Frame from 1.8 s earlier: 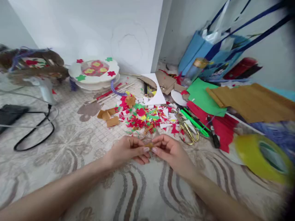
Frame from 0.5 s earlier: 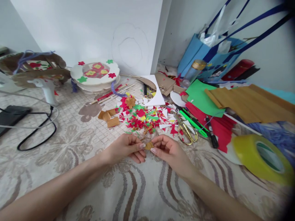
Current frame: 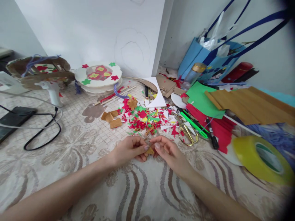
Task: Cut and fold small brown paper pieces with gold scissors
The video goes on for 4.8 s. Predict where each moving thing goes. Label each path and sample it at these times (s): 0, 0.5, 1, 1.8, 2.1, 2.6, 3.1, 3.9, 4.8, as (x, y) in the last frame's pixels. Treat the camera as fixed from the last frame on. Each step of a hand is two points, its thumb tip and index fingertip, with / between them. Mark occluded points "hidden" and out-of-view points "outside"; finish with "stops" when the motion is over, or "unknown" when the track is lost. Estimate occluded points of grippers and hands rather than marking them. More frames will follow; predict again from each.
small brown paper piece: (150, 151) (149, 148) (150, 145) (150, 146) (151, 148) (150, 148) (149, 148) (151, 149) (145, 138)
gold scissors: (186, 132) (186, 132) (186, 132) (186, 128) (197, 121) (162, 144) (162, 142) (162, 144) (160, 158)
left hand: (151, 148)/(147, 152) (151, 146)/(146, 151) (152, 148)/(148, 151) (151, 147)/(148, 150) (152, 149)/(149, 152) (152, 150)/(148, 154) (153, 153)/(149, 156) (152, 148)/(149, 152) (145, 137)/(141, 139)
right hand: (153, 146)/(151, 144) (150, 150)/(150, 144) (152, 148)/(151, 144) (188, 133)/(189, 127) (187, 130)/(191, 126) (153, 151)/(158, 146) (154, 151)/(158, 147) (152, 151)/(157, 147) (158, 162)/(158, 168)

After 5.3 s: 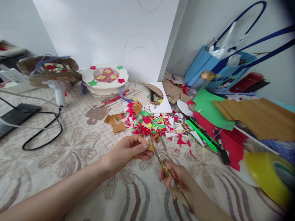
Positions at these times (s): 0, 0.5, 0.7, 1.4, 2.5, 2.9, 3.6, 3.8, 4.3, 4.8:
small brown paper piece: (151, 146) (151, 146) (151, 146) (151, 146) (150, 146) (150, 145) (158, 163) (157, 162) (158, 162) (160, 158)
gold scissors: (167, 172) (167, 171) (167, 171) (167, 171) (167, 171) (169, 166) (192, 142) stops
left hand: (150, 145)/(146, 147) (150, 145)/(146, 147) (150, 145)/(146, 147) (151, 144)/(146, 147) (150, 143)/(147, 146) (150, 144)/(147, 148) (161, 163)/(156, 166) (158, 153)/(156, 166) (160, 160)/(157, 167) (160, 161)/(155, 170)
right hand: (166, 174)/(164, 182) (166, 175)/(166, 183) (166, 175)/(165, 183) (165, 176)/(166, 184) (159, 173)/(169, 183) (162, 167)/(169, 177) (158, 168)/(160, 170) (163, 164)/(163, 168) (161, 160)/(164, 168) (166, 155)/(164, 167)

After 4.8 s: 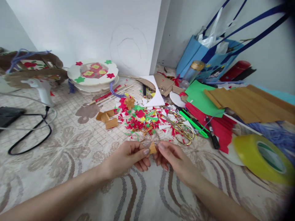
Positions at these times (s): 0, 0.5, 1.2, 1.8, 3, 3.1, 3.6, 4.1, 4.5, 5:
small brown paper piece: (153, 149) (149, 156) (152, 157) (152, 152) stops
left hand: (153, 151)/(148, 160) (151, 151)/(147, 156) (152, 154)/(150, 155) (151, 153)/(149, 154) (153, 152)/(151, 154) (153, 150)/(151, 156) (151, 152)/(150, 157) (152, 153)/(149, 157) (152, 154)/(150, 153) (151, 155)/(150, 154)
right hand: (158, 145)/(157, 156) (153, 154)/(154, 159) (154, 153)/(155, 157) (153, 155)/(155, 155) (156, 155)/(155, 154) (155, 155)/(155, 154) (156, 152)/(154, 153) (154, 158)/(153, 153) (155, 154)/(155, 153) (155, 155)/(155, 153)

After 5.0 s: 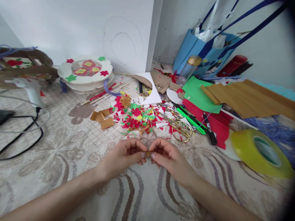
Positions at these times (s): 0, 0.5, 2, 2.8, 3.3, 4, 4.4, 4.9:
left hand: (148, 155)/(147, 153) (148, 153)/(147, 152) (149, 153)/(146, 157) (150, 155)/(145, 159) stops
right hand: (152, 154)/(152, 152) (153, 154)/(151, 153) (151, 149)/(151, 158) stops

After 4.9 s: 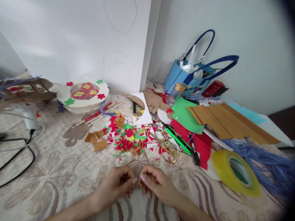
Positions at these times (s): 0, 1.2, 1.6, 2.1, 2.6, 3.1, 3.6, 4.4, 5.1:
right hand: (141, 175)/(141, 183) (137, 181)/(139, 186) (139, 182)/(140, 187) (139, 179)/(141, 184) (139, 180)/(139, 182) (140, 176)/(142, 180) (144, 184)/(138, 180) (141, 177)/(141, 180) (141, 181)/(139, 174)

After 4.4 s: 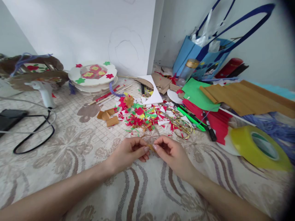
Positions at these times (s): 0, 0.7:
right hand: (154, 146)/(155, 149) (154, 149)/(152, 143)

